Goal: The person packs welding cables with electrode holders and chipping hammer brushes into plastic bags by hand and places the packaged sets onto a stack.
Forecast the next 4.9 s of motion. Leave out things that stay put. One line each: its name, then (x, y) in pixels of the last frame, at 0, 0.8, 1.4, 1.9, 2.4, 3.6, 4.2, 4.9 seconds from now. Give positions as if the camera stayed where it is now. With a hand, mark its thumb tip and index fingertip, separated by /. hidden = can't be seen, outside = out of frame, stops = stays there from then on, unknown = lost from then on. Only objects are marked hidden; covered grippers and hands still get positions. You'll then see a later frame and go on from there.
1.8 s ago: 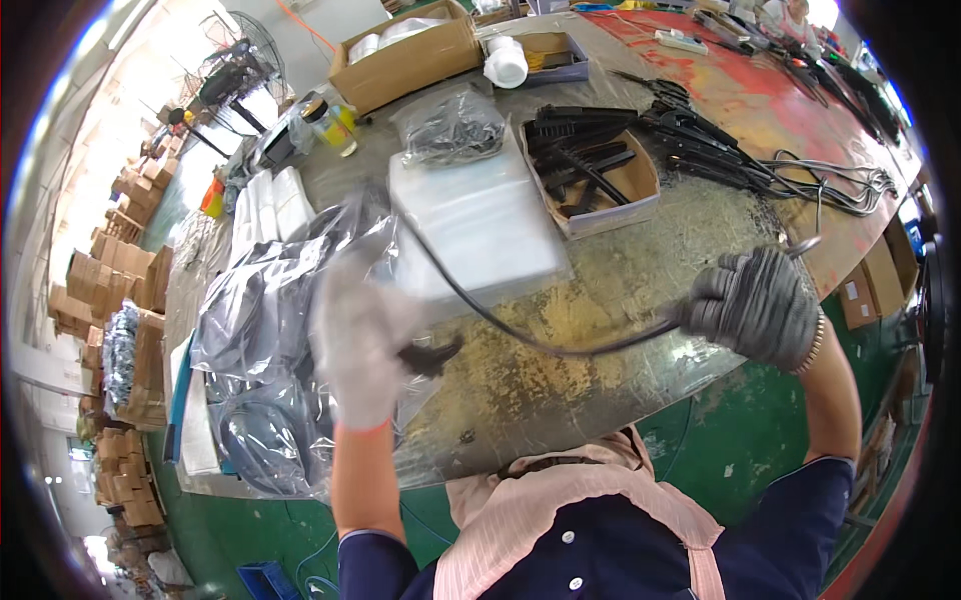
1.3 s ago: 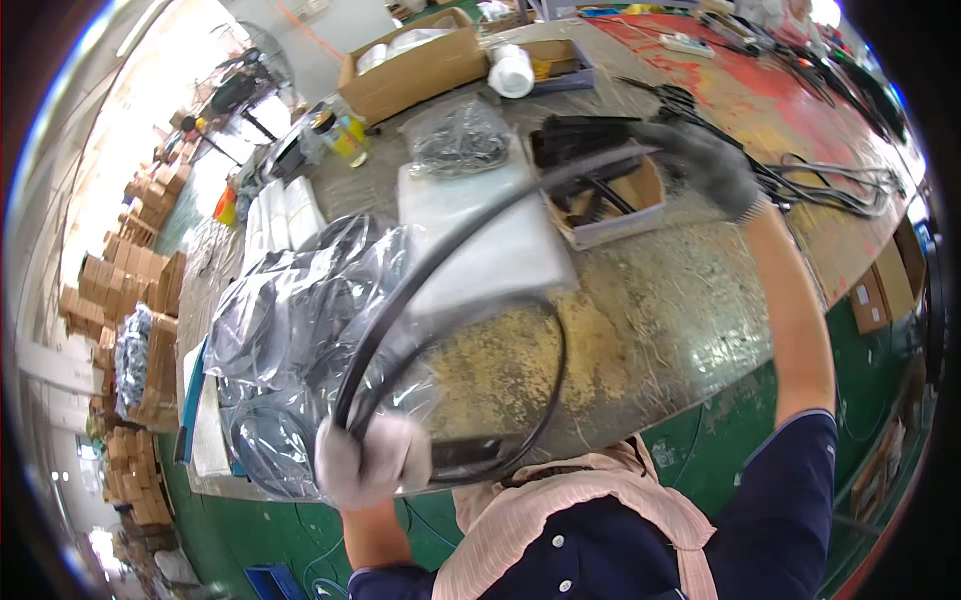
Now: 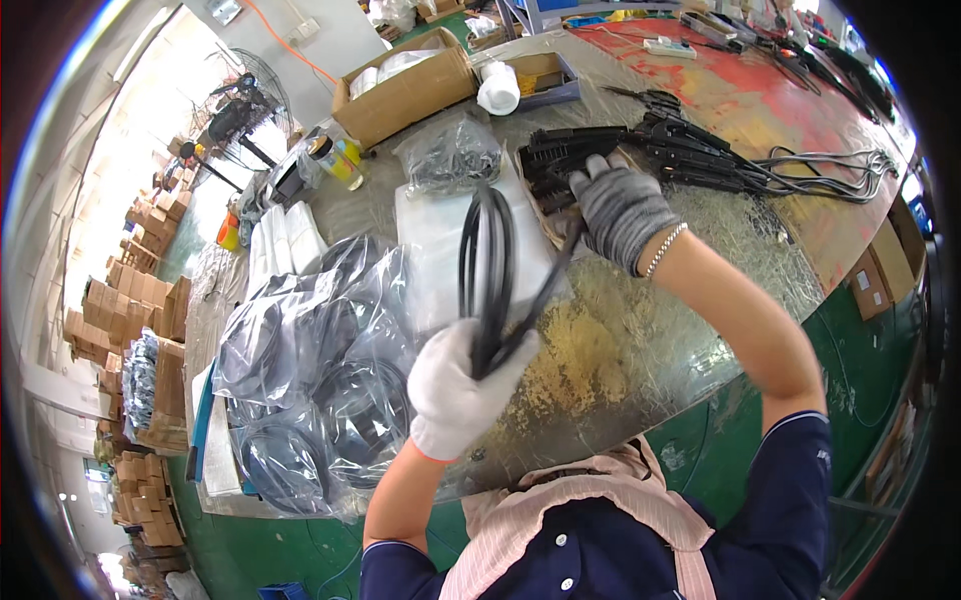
black welding cable with electrode holder: (488, 285) (551, 385) (554, 380) (549, 390) stops
clear plastic bag: hidden hidden hidden (481, 249) (472, 249) (483, 249) (484, 251) (511, 316)
left hand: (529, 340)/(501, 346) (504, 389)/(453, 368) (543, 395)/(505, 342) (492, 332)/(477, 308) (494, 326)/(482, 310) (464, 319)/(464, 307) (468, 323)/(469, 302) (507, 428)/(517, 387)
right hand: (567, 207)/(582, 190) (588, 364)/(594, 327) (593, 357)/(585, 324) (568, 310)/(568, 292) (562, 287)/(563, 280) (587, 277)/(579, 261) (588, 272)/(581, 256) (608, 313)/(601, 292)

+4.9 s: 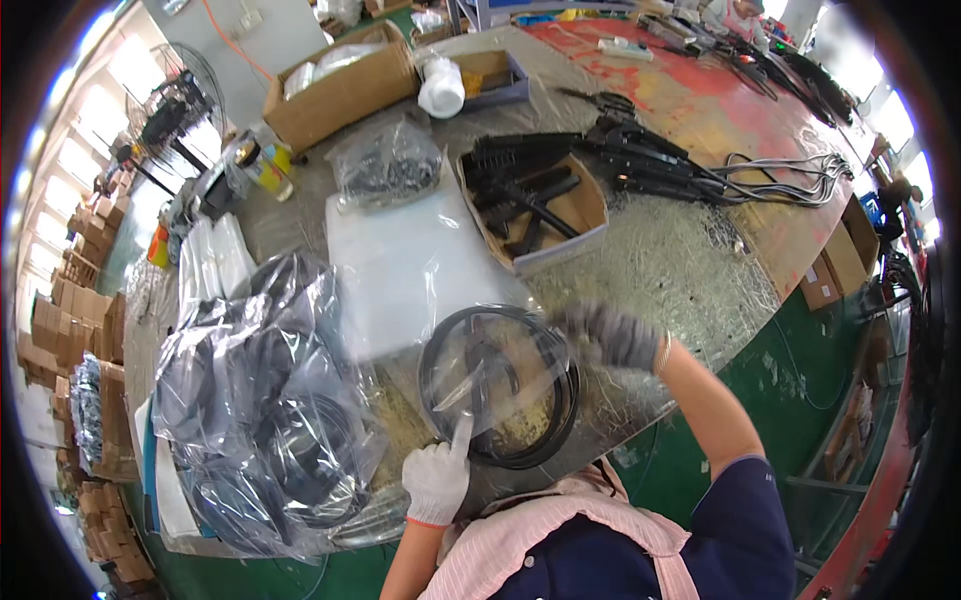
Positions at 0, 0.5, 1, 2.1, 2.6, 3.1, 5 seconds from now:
black welding cable with electrode holder: (499, 385) (499, 385) (499, 385) (494, 376) (543, 408) (255, 274) (280, 311)
clear plastic bag: (458, 345) (458, 338) (466, 348) (477, 367) (535, 392) (257, 247) (281, 319)
black chipping hammer brush: (541, 210) (545, 188) (555, 454) (514, 382) (533, 434) (228, 299) hidden
left hand: (461, 456)/(468, 414) (451, 450)/(462, 415) (443, 428)/(463, 399) (436, 433)/(416, 401) (478, 480)/(459, 432) (91, 309)/(87, 269) (536, 422)/(541, 393)
right hand: (563, 337)/(554, 313) (567, 239)/(571, 219) (585, 493)/(573, 460) (565, 359)/(572, 323) (647, 434)/(643, 417) (259, 123)/(223, 107) (581, 390)/(566, 361)

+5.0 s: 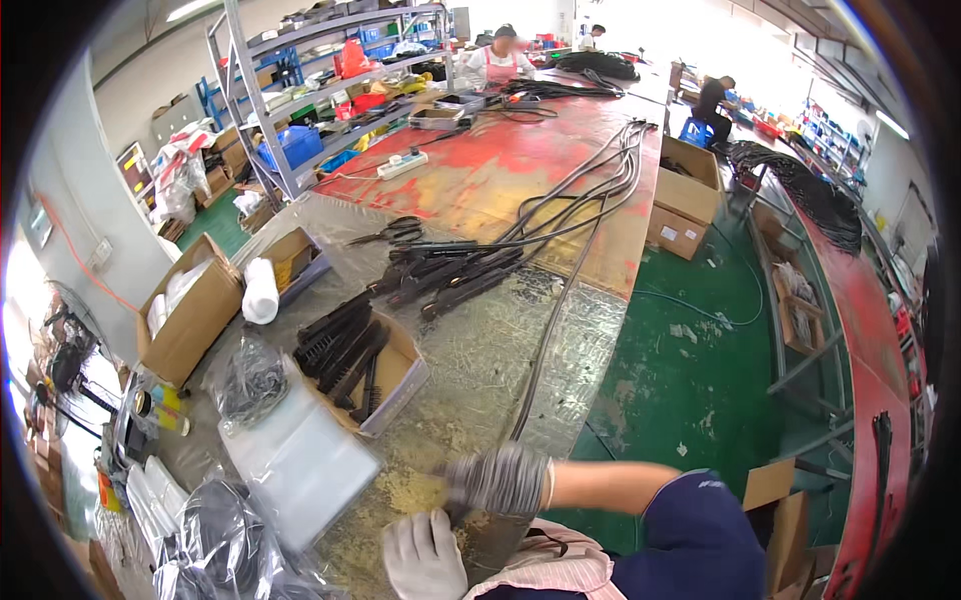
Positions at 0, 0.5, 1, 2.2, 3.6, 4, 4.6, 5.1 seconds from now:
black welding cable with electrode holder: (526, 405) (530, 462) (281, 520) outside outside (332, 537) (423, 531) (433, 526)
left hand: (440, 537)/(421, 518) (467, 550)/(443, 524) outside unknown
right hand: (462, 497)/(432, 484) (488, 518)/(441, 501) (481, 364)/(460, 350) (533, 323)/(520, 315) unknown

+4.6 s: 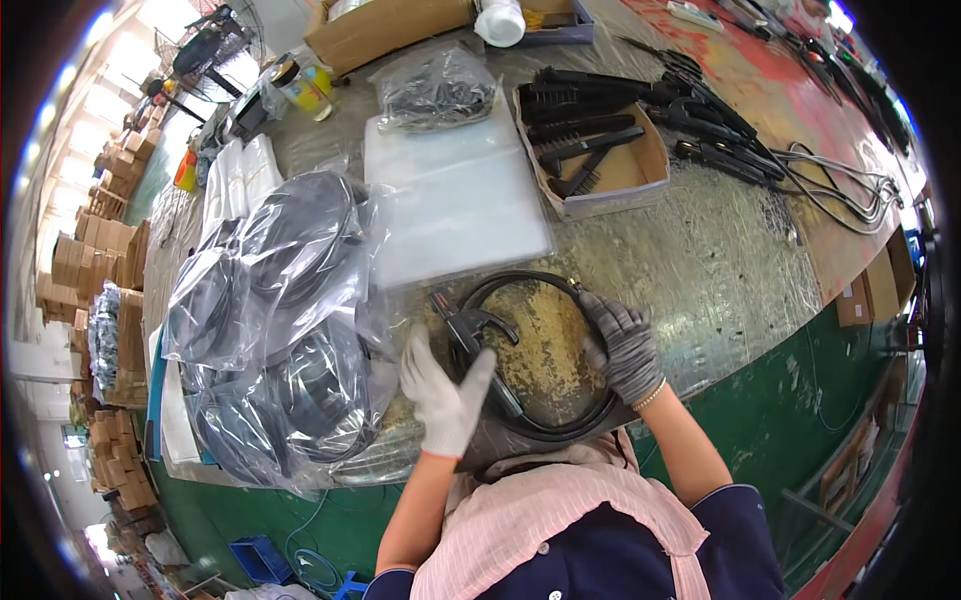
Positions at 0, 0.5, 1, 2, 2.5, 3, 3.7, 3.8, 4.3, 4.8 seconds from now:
black welding cable with electrode holder: (533, 355) (545, 357) (535, 367) (535, 367) (496, 340) (533, 370) (518, 372) stops
left hand: (490, 363)/(435, 335) (534, 356)/(506, 307) (524, 356)/(496, 312) (527, 359)/(503, 329) (535, 402)/(496, 356) (520, 361)/(477, 285) (459, 292)/(443, 274) stops
right hand: (589, 338)/(590, 297) (584, 302)/(579, 278) (571, 353)/(577, 303) (541, 311)/(523, 278) (429, 329)/(407, 300) (582, 318)/(580, 283) (540, 268)/(529, 247) (533, 273)/(521, 250) (538, 268)/(529, 252) (535, 265)/(530, 249)

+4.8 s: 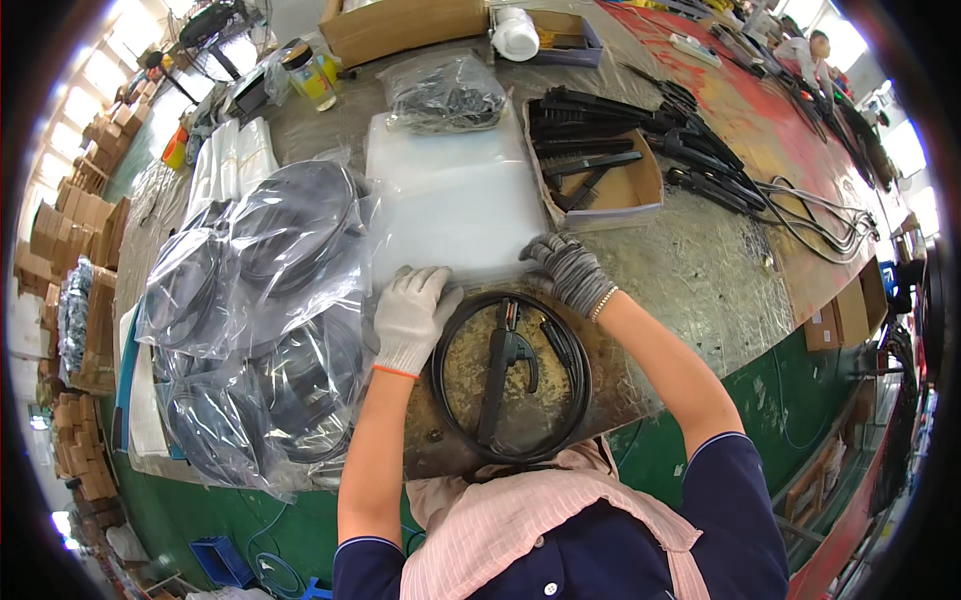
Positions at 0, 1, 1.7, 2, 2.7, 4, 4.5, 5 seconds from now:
clear plastic bag: (455, 202) (453, 199) (457, 196) (455, 208) (454, 204) (491, 295) (486, 294) (494, 310)
black chipping hammer brush: (587, 184) (587, 184) (587, 184) (587, 184) (587, 184) (647, 305) (493, 397) (499, 385)
left hand: (458, 292)/(447, 275) (462, 285)/(450, 272) (460, 281)/(451, 265) (524, 299)/(529, 271) (397, 294)/(402, 244) (455, 367)/(462, 352) (461, 353)/(466, 342) (496, 401)/(520, 378)
right hand: (531, 273)/(527, 257) (544, 258)/(543, 256) (549, 243)/(549, 226) (547, 250)/(548, 232) (541, 267)/(525, 239) (644, 359)/(650, 300) (514, 437)/(503, 399) (540, 448)/(529, 421)

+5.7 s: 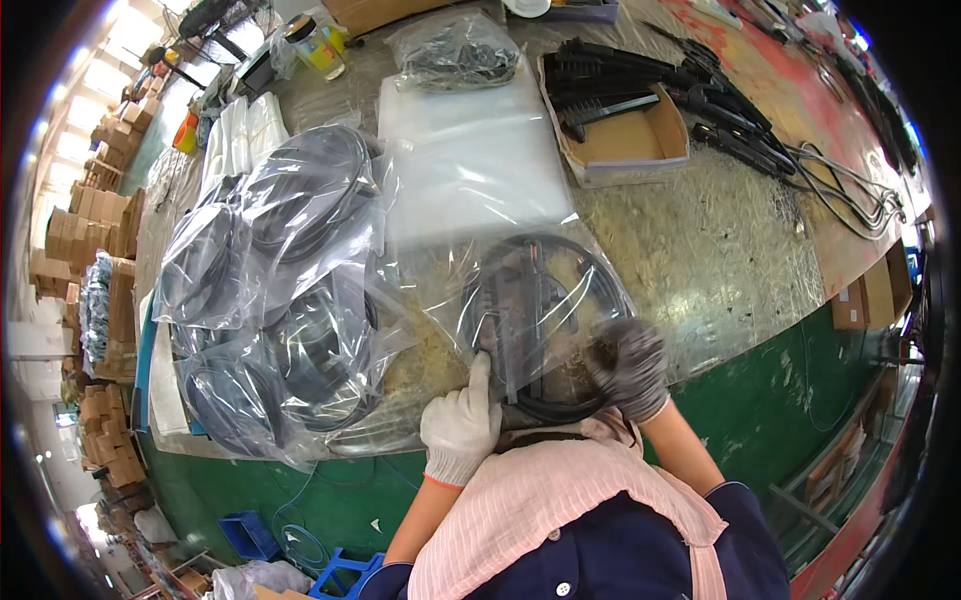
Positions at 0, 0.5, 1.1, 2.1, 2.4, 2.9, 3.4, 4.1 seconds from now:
black welding cable with electrode holder: (547, 327) (573, 324) (206, 164) (295, 184) stops
black welding cable with electrode holder: hidden hidden hidden hidden hidden hidden (811, 243) (615, 289)
bunch of welding cables with electrode holders: (758, 138) (758, 138) hidden (742, 150) (742, 162) (744, 209) (755, 210) (755, 210)
clear plastic bag: (526, 307) (572, 309) (186, 142) (293, 194) stops
black chipping hammer brush: (526, 330) (547, 339) (164, 229) hidden hidden hidden hidden hidden
left hand: (487, 405)/(479, 355) (504, 427)/(503, 372) unknown
right hand: (589, 349)/(600, 322) (660, 403)/(664, 382) unknown

